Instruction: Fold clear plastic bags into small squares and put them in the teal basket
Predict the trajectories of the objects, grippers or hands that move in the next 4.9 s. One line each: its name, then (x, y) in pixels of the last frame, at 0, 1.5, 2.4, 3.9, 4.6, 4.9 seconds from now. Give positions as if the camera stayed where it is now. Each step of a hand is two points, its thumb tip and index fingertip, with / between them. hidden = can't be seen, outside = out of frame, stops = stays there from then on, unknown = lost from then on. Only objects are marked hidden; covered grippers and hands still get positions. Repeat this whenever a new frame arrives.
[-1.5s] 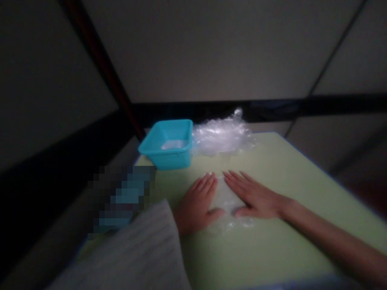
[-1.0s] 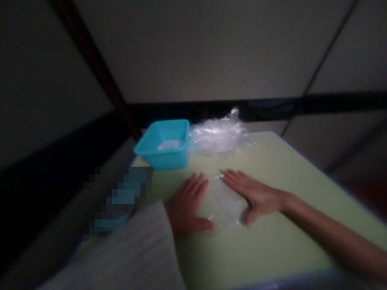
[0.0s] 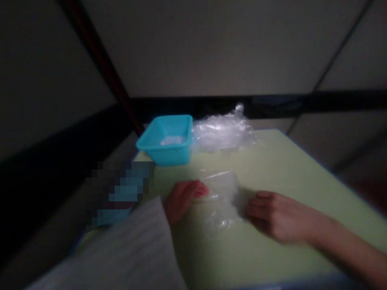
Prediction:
clear plastic bag: (223, 201) (223, 202) (221, 200) (220, 202) (219, 191) (217, 190)
left hand: (201, 182)/(207, 192) (204, 182)/(209, 197) (204, 183)/(209, 197) (204, 181)/(208, 197) (195, 179)/(197, 194) (195, 180)/(196, 193)
right hand: (251, 224)/(260, 230) (256, 223)/(260, 225) (258, 213)/(256, 217) (248, 202)/(240, 201) (248, 196)/(240, 195) (247, 191)/(242, 192)

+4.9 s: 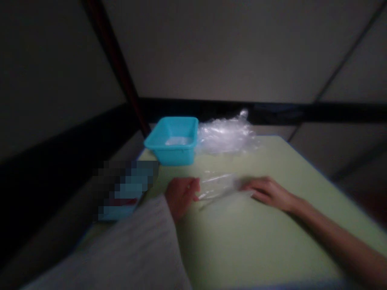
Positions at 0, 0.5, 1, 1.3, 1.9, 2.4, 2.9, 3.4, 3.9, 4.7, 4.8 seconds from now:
clear plastic bag: (220, 191) (220, 185) (218, 184) (218, 185) (221, 185) (216, 184) (218, 182) (217, 180) stops
left hand: (199, 180)/(199, 193) (199, 182)/(199, 191) (198, 182)/(198, 189) (199, 182)/(199, 189) (199, 185)/(201, 181) (198, 187)/(201, 183) (200, 190)/(203, 178) (220, 229)/(227, 196) (219, 235)/(226, 197) (215, 237)/(224, 199) (216, 237)/(224, 199)
right hand: (249, 194)/(243, 195) (240, 183)/(247, 186) (240, 182)/(238, 172) (241, 183)/(237, 172) (243, 188)/(245, 185) (242, 192)/(246, 192) (245, 198)/(242, 205) (243, 204)/(236, 204) (244, 203)/(242, 209) (244, 200)/(237, 200) (244, 200)/(232, 194)

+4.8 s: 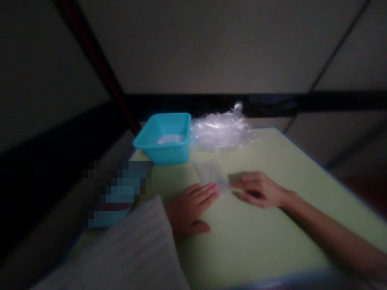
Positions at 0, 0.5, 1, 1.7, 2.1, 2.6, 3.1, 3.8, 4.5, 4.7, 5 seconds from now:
clear plastic bag: (212, 176) (212, 177) (212, 177) (211, 174) (210, 176) (210, 175) (210, 175) (214, 180) (218, 183) (219, 183) (216, 184)
right hand: (241, 197)/(230, 191) (240, 198)/(229, 189) (240, 200)/(229, 193) (240, 200)/(232, 197) (240, 200)/(239, 203) (241, 198)/(244, 204) (237, 198)/(230, 197) (238, 198)/(237, 201) (238, 197)/(242, 203) stops

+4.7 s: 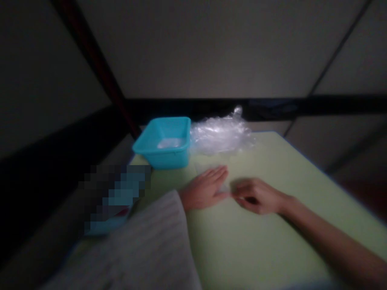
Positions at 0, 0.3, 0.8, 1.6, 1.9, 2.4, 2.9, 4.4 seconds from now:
clear plastic bag: (219, 188) (216, 189) (212, 179) (213, 181) (213, 180) (216, 182) (219, 184) (220, 190)
left hand: (228, 195)/(229, 174) (222, 183)/(222, 167) (221, 222)/(227, 188) (219, 240)/(219, 194) (220, 241)/(219, 196) (217, 237)/(217, 195) (209, 201)/(216, 199) (210, 197)/(209, 187)
right hand: (239, 203)/(243, 208) (238, 203)/(240, 208) (238, 204)/(237, 206) (234, 198)/(238, 200) (233, 199)/(236, 203) (234, 198)/(228, 197) (234, 206)/(230, 200) (229, 183)/(234, 182)

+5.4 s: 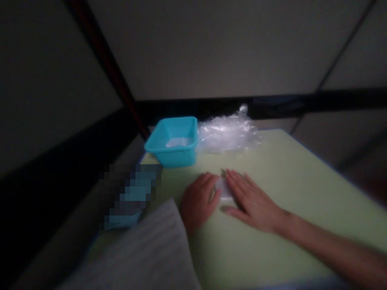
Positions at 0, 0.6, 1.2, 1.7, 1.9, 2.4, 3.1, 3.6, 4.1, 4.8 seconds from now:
left hand: (217, 189)/(220, 181) (226, 209)/(228, 185) (226, 209)/(229, 186) (225, 212)/(233, 189) (226, 214)/(232, 191) (226, 214)/(232, 192) (220, 210)/(225, 182) (219, 195)/(220, 198) (223, 191)/(224, 198) (225, 195)/(222, 202)
right hand: (225, 212)/(225, 178) (225, 216)/(225, 180) (225, 215)/(225, 181) (226, 216)/(224, 180) (226, 216)/(224, 181) (226, 216)/(224, 182) (238, 198)/(233, 196) (240, 183)/(241, 188) (233, 185)/(238, 170) (236, 186)/(233, 180)

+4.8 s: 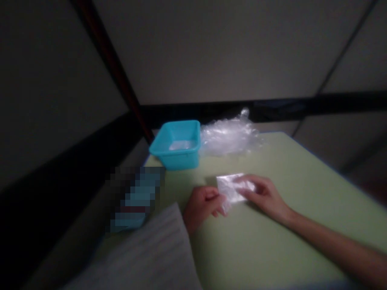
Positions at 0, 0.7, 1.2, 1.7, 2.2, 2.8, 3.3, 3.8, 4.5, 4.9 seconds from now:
clear plastic bag: (233, 189) (236, 190) (234, 195) (236, 195) (264, 179) (228, 144) (221, 158) (221, 159) (220, 165) (217, 166)
teal plastic basket: (177, 145) (177, 145) (177, 144) (176, 144) (204, 154) (219, 171) (223, 178) (224, 178) (225, 179) (220, 178)
left hand: (227, 199)/(225, 206) (198, 175)/(202, 167) (192, 167)/(192, 153) (194, 171)/(193, 169) (211, 193)/(215, 198) (224, 216)/(230, 221) (229, 228)/(235, 231) (230, 229)/(235, 232) (230, 226)/(237, 233) (227, 221)/(233, 225)
right hand: (238, 189)/(235, 184) (240, 189)/(237, 183) (238, 193)/(235, 186) (238, 192)/(236, 187) (265, 174)/(266, 168) (239, 142)/(227, 118) (237, 164)/(214, 165) (234, 163)/(212, 163) (237, 159)/(228, 163) (239, 152)/(229, 154)

